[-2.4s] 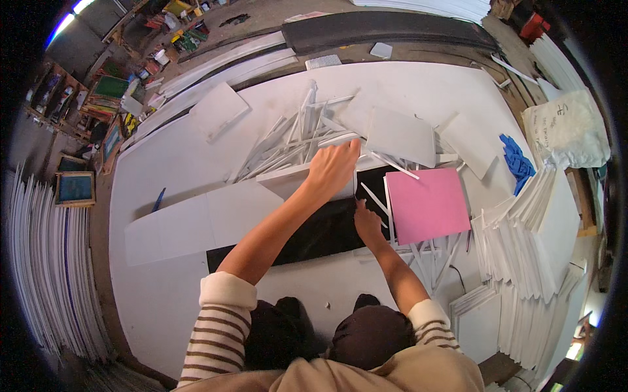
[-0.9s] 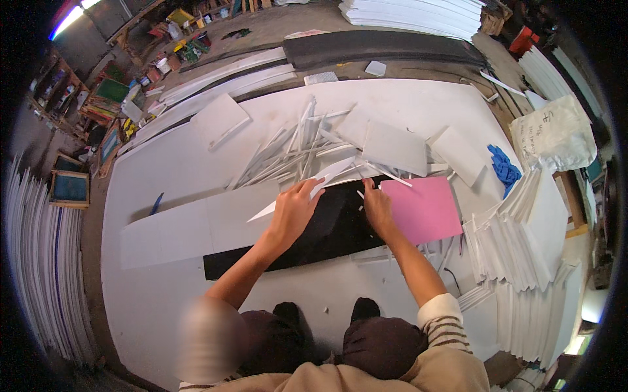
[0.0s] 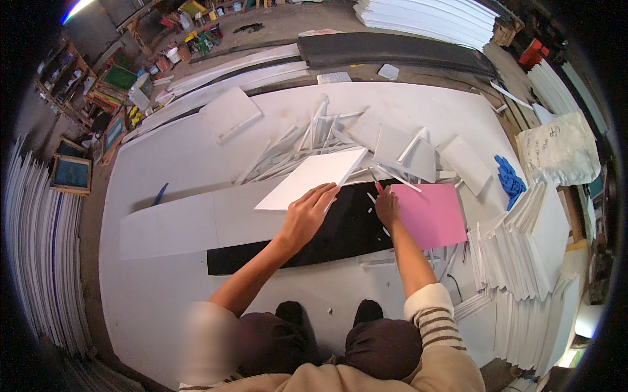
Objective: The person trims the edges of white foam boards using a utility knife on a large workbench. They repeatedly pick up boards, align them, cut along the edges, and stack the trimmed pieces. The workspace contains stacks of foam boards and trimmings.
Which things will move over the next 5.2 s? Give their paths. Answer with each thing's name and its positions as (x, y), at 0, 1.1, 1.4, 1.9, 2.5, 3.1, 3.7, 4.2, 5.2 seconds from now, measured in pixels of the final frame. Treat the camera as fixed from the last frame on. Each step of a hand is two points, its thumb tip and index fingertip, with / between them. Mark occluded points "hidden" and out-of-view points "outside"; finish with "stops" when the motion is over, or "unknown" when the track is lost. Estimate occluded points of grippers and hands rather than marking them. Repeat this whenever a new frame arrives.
white foam board panel: (308, 179) (544, 171) (537, 301) (482, 340) stops
long white foam board: (196, 225) (196, 225) (196, 225) (196, 225) (196, 225) (196, 225) (196, 225) (194, 226) (295, 190)
red utility knife: (379, 187) (384, 206) stops
left hand: (334, 202)/(338, 188) (467, 155)/(448, 113) (510, 245)/(515, 221) (473, 314)/(490, 293) (460, 303)/(475, 282) (353, 166)/(351, 153) (263, 208)/(254, 193) (271, 232)/(256, 214) (310, 160)/(302, 149)
right hand: (379, 197)/(383, 194) (544, 254)/(556, 263) (514, 360)/(512, 363) (465, 373)/(464, 373) (471, 365)/(477, 363) (443, 194)/(439, 191) (337, 195)/(336, 193) (288, 208)/(300, 205) (423, 169)/(430, 163)

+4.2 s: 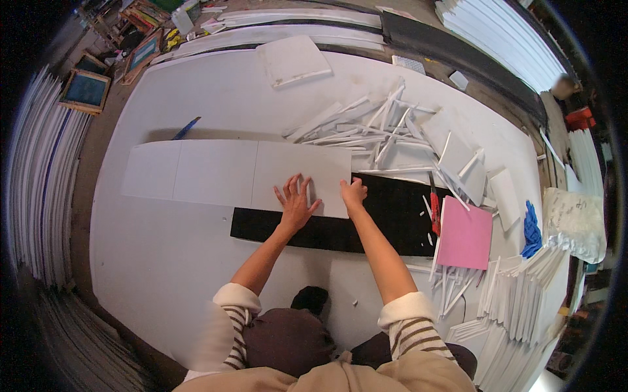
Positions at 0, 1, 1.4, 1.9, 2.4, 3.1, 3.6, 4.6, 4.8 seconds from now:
long white foam board: (235, 174) (417, 190) (428, 174) (410, 158) (397, 187) (419, 203) (415, 212) (413, 201) (423, 208)
red utility knife: (435, 209) (435, 209) (442, 210) (429, 209) (460, 200) (454, 206) (453, 217) (450, 213) (448, 209)
left hand: (318, 203)/(308, 179) (409, 150)/(405, 135) (403, 150)/(412, 130) (400, 150)/(407, 126) (412, 159)/(412, 152) (438, 170)/(432, 166) (438, 177)/(433, 171) (433, 176)/(430, 166) (434, 180)/(431, 169)
right hand: (342, 183)/(352, 182) (488, 198)/(492, 194) (428, 213)/(440, 206) (416, 219)/(429, 214) (446, 197)/(445, 198) (437, 198)/(442, 199) (441, 211)/(443, 212) (434, 212)/(440, 214) (434, 209)/(436, 211)

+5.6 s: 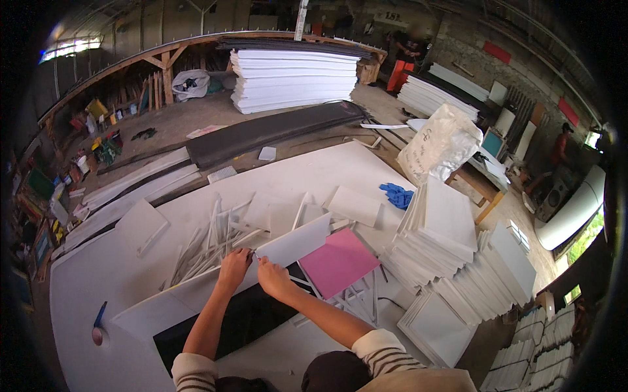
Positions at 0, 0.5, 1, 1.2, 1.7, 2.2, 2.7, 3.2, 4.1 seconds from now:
right hand: (259, 264)/(265, 266) (261, 268)/(267, 269) (265, 271)/(269, 268) (269, 275)/(272, 269) (267, 273)/(271, 272) (266, 275)/(271, 274) (265, 273)/(269, 270) stops

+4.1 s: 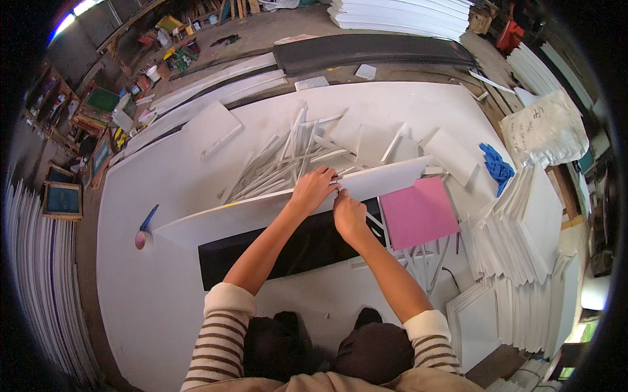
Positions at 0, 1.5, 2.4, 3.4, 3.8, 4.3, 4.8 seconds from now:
red utility knife: (339, 193) (340, 200) (340, 199) (338, 203) (340, 211) (340, 214) (347, 234)
right hand: (339, 197)/(343, 199) (340, 206)/(344, 207) (337, 211)/(343, 209) (334, 214)/(339, 213) (340, 220)/(345, 219) (339, 224)/(343, 223) (348, 241)/(352, 239)

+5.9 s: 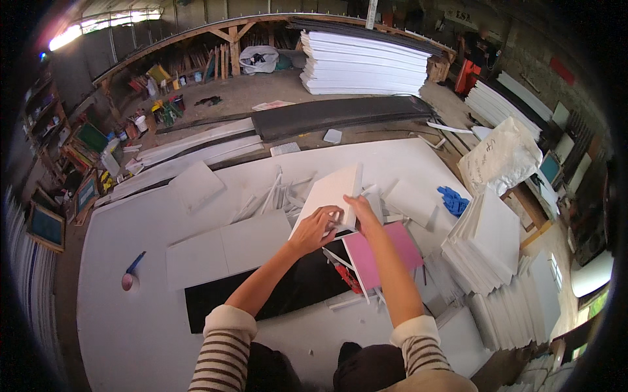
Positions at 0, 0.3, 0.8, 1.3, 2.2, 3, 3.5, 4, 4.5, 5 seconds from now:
red utility knife: (345, 275) (345, 275) (345, 275) (336, 268) (356, 231) (352, 230) (353, 235) (346, 225) stops
white foam board panel: (329, 199) (314, 217) (299, 227) (297, 241) (304, 244) stops
left hand: (335, 231)/(336, 217) (326, 201)/(313, 179) (324, 214)/(310, 197) (317, 227)/(306, 212) (333, 220)/(328, 210) (335, 219)/(325, 221) (336, 222)/(325, 222) (333, 230)/(328, 218) (331, 225)/(326, 214) (340, 217)/(334, 211)
right hand: (344, 196)/(344, 195) (339, 233)/(343, 222) (331, 242)/(333, 235) (334, 272)/(338, 264) (352, 238)/(354, 233) (348, 241)/(356, 242) (349, 248)/(356, 250) (345, 240)/(349, 237) stops

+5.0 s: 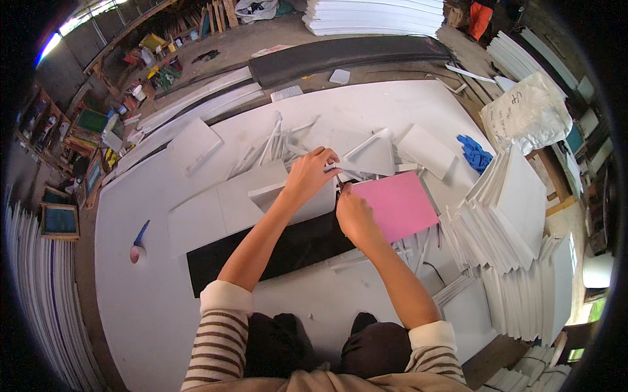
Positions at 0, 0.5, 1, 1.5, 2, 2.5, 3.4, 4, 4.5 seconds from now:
red utility knife: (341, 186) (339, 189) (338, 187) (338, 193) (337, 191) (339, 195) (338, 199) (337, 202) (341, 210)
left hand: (337, 169)/(330, 161) (335, 165)/(329, 161) (335, 173)/(330, 165) (330, 171)/(327, 163) (329, 178)/(330, 164) (330, 180)/(331, 167) (329, 182)/(332, 169) stops
right hand: (344, 200)/(348, 196) (340, 200)/(347, 197) (340, 197)/(344, 193) (339, 202)/(343, 200) (339, 201)/(343, 202) (339, 204)/(342, 202) (341, 206)/(345, 208) (337, 208)/(341, 209) (344, 214)/(346, 215)

